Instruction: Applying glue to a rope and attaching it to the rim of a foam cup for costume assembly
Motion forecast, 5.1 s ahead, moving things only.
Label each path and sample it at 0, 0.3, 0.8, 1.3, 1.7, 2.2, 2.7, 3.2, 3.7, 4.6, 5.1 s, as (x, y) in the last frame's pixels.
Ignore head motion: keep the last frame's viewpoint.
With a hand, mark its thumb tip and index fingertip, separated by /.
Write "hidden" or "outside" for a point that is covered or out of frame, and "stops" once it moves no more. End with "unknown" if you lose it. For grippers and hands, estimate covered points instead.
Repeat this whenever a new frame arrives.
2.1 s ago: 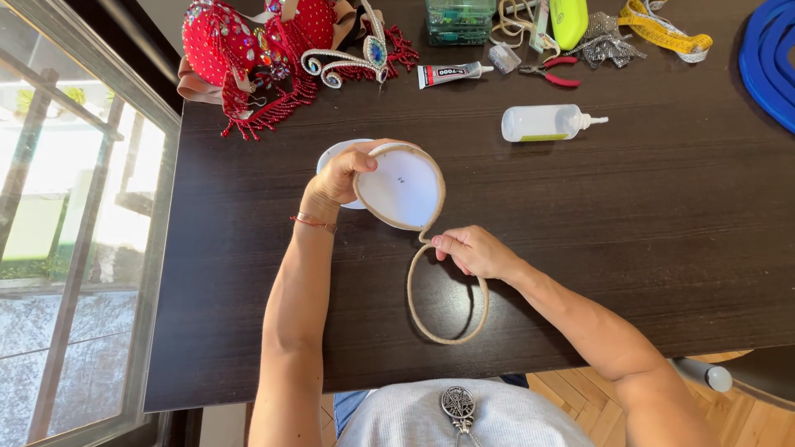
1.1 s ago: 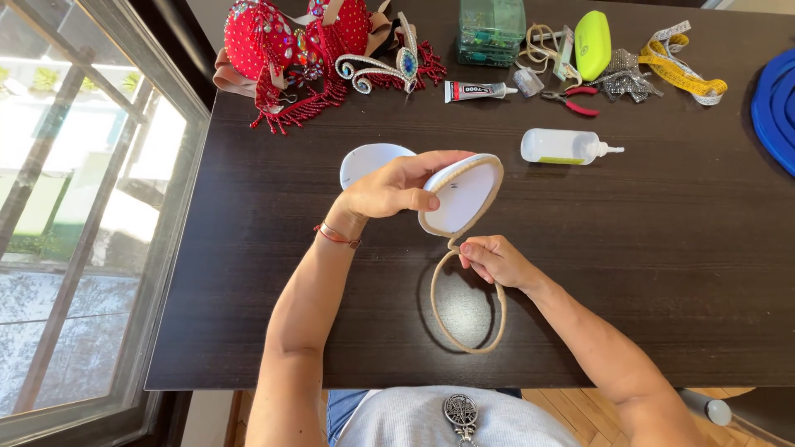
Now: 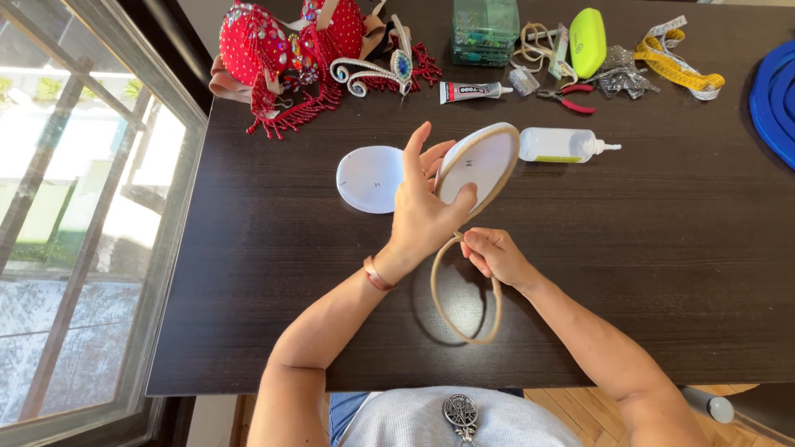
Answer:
white foam cup with beige rope loop frame: (481, 174) (484, 180) (484, 183) (475, 179) (466, 175) (451, 174) (430, 186) (467, 157) (501, 138) (487, 122) (495, 132)
left hand: (468, 192)/(424, 125) (450, 174)/(407, 130) (445, 174)/(406, 131) (453, 191)/(460, 136) (429, 171)/(446, 140) (421, 161)/(434, 125) (421, 150)/(429, 149) (389, 123)/(386, 98) (380, 126)/(394, 142) (480, 192)/(477, 200) (477, 198)/(475, 204)
right hand: (468, 234)/(464, 256) (465, 235)/(459, 260) (465, 237)/(460, 262) (467, 239)/(465, 265) (462, 238)/(460, 262) (458, 236)/(454, 258) (450, 241)/(450, 266) (468, 227)/(463, 251) (490, 212)/(481, 232) (506, 179)/(485, 195) (480, 163)/(512, 139)

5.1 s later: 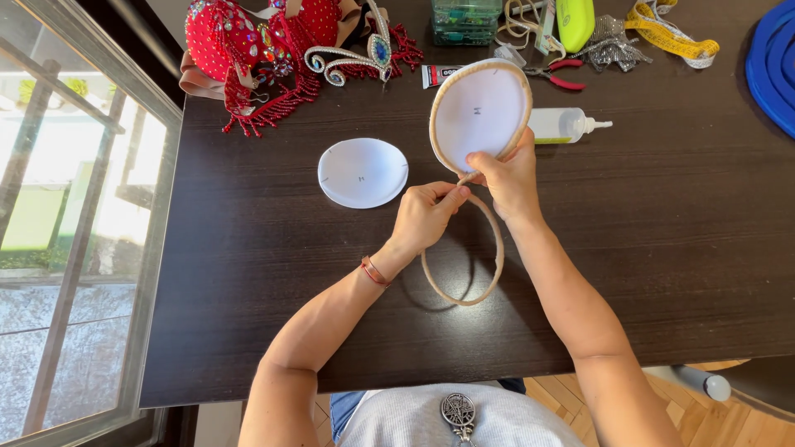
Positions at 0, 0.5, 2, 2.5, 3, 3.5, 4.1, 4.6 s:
white foam cup with beige rope loop frame: (481, 119) (478, 119) (457, 122) (459, 144) (452, 157) (450, 166) (449, 180) (446, 185)
left hand: (466, 189)/(465, 195) (464, 188)/(464, 194) (457, 186)/(453, 205) (450, 178)/(433, 136) (429, 175)/(426, 136) (426, 174)/(424, 132) (427, 184)/(431, 143) (436, 164)/(431, 150)
right hand: (467, 152)/(500, 124) (470, 153)/(503, 124) (491, 142)/(484, 128) (486, 154)/(481, 141) (476, 159)/(471, 137) (476, 169)/(470, 146) (476, 155)/(468, 136) (469, 160)/(458, 140)

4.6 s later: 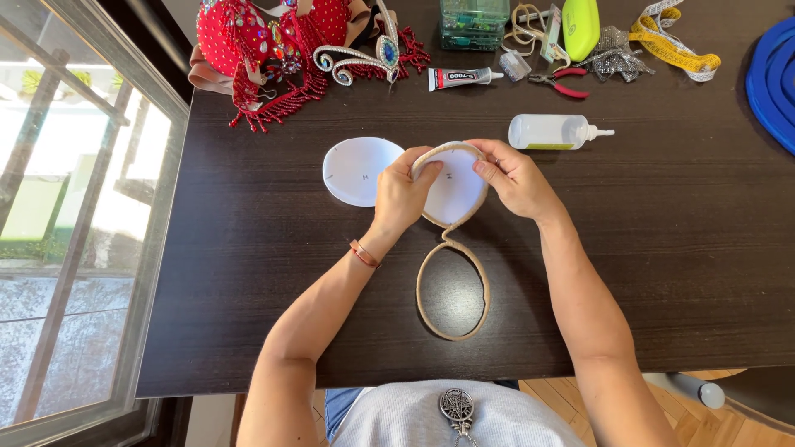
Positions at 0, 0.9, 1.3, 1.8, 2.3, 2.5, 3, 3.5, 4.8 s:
white foam cup with beige rope loop frame: (451, 186) (458, 193) (460, 194) (463, 185) (441, 160) (444, 162) (447, 159) (453, 157) (457, 174)
left hand: (442, 166)/(437, 151) (447, 195)/(451, 155) (448, 192)/(455, 161) (437, 175)/(447, 141) (411, 151)/(413, 126) (420, 157)/(420, 130) (425, 169)/(430, 141) (440, 184)/(435, 141) (436, 182)/(436, 135)
right hand: (475, 162)/(465, 143) (487, 170)/(476, 147) (490, 172)/(479, 152) (494, 162)/(483, 143) (471, 179)/(460, 162) (473, 177)/(464, 161) (475, 176)/(468, 157) (478, 170)/(472, 150) (484, 169)/(475, 146)

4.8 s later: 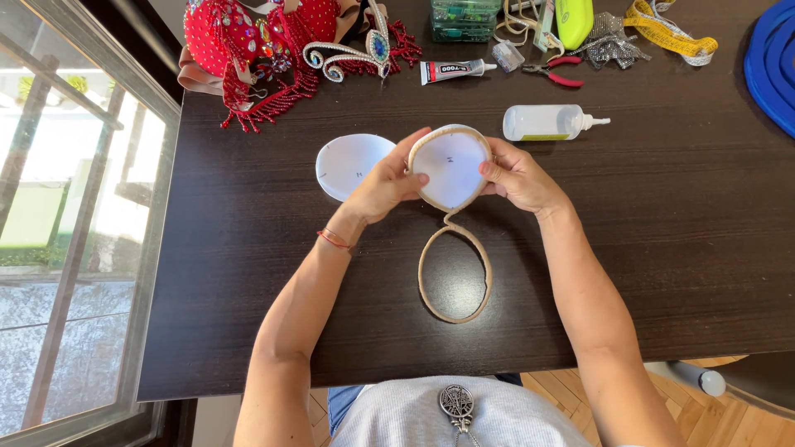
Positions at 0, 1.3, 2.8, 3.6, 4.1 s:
white foam cup with beige rope loop frame: (450, 169) (459, 186) (461, 195) (463, 193) (449, 167)
left hand: (428, 178)/(427, 131) (436, 175)/(443, 145) (444, 160)/(450, 147) (446, 171)/(452, 149) (426, 167)/(428, 144)
right hand: (476, 163)/(467, 140) (481, 145)/(470, 138) (457, 171)/(465, 147) (484, 164)/(476, 149) (480, 169)/(470, 152)

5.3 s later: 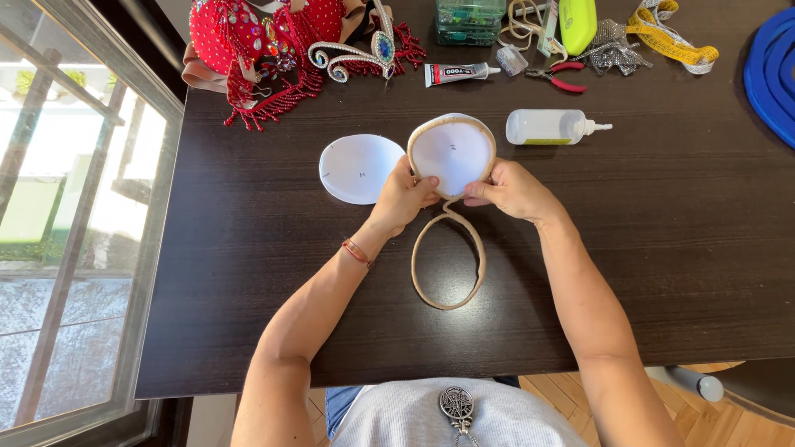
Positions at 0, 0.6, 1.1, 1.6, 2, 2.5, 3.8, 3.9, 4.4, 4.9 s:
white foam cup with beige rope loop frame: (451, 156) (452, 155) (474, 126) (443, 116) (465, 111) (447, 121) (421, 145) (421, 144) (421, 140) (422, 133)
left hand: (436, 176)/(428, 155) (447, 185)/(435, 160) (458, 196)/(463, 193) (485, 185)/(495, 172) (477, 181)/(482, 180) (334, 124)/(354, 168) (418, 146)/(404, 104) (418, 146)/(404, 104) (436, 157)/(415, 105) (455, 167)/(440, 113)
right hand: (464, 188)/(459, 170) (463, 190)/(458, 173) (480, 164)/(478, 153) (493, 215)/(474, 217) (463, 221)/(460, 226) (491, 214)/(481, 225) (476, 177)/(467, 199) stops

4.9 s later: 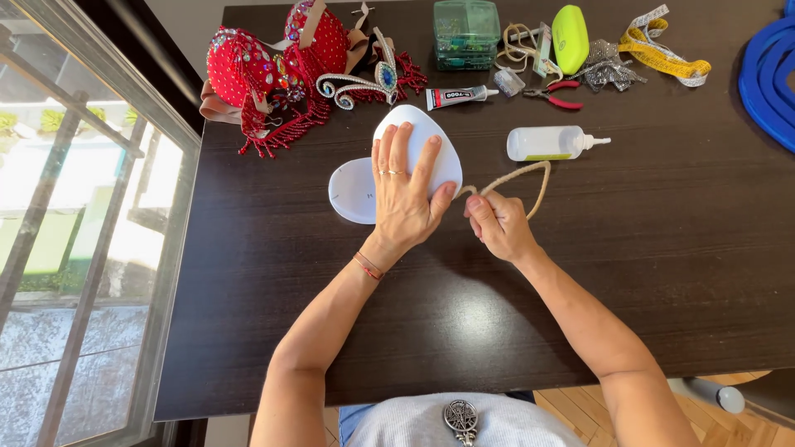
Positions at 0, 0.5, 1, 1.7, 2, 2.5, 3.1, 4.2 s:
white foam cup with beige rope loop frame: (422, 154) (451, 128) (476, 165) (456, 154) (462, 170) (418, 167) (409, 170) (416, 160)
left hand: (454, 185)/(437, 135) (487, 265)/(495, 232) (487, 284)/(469, 270) (501, 243)/(489, 208) (504, 264)/(467, 189) (427, 215)/(391, 162) (407, 204)/(378, 152) (387, 153)/(389, 128)
right hand: (473, 196)/(466, 218) (509, 173)/(491, 199) (538, 182)/(516, 200) (516, 198)/(496, 208) (520, 212)/(502, 214) (477, 222)/(465, 225) (455, 233)/(457, 235) (473, 201)/(467, 199)

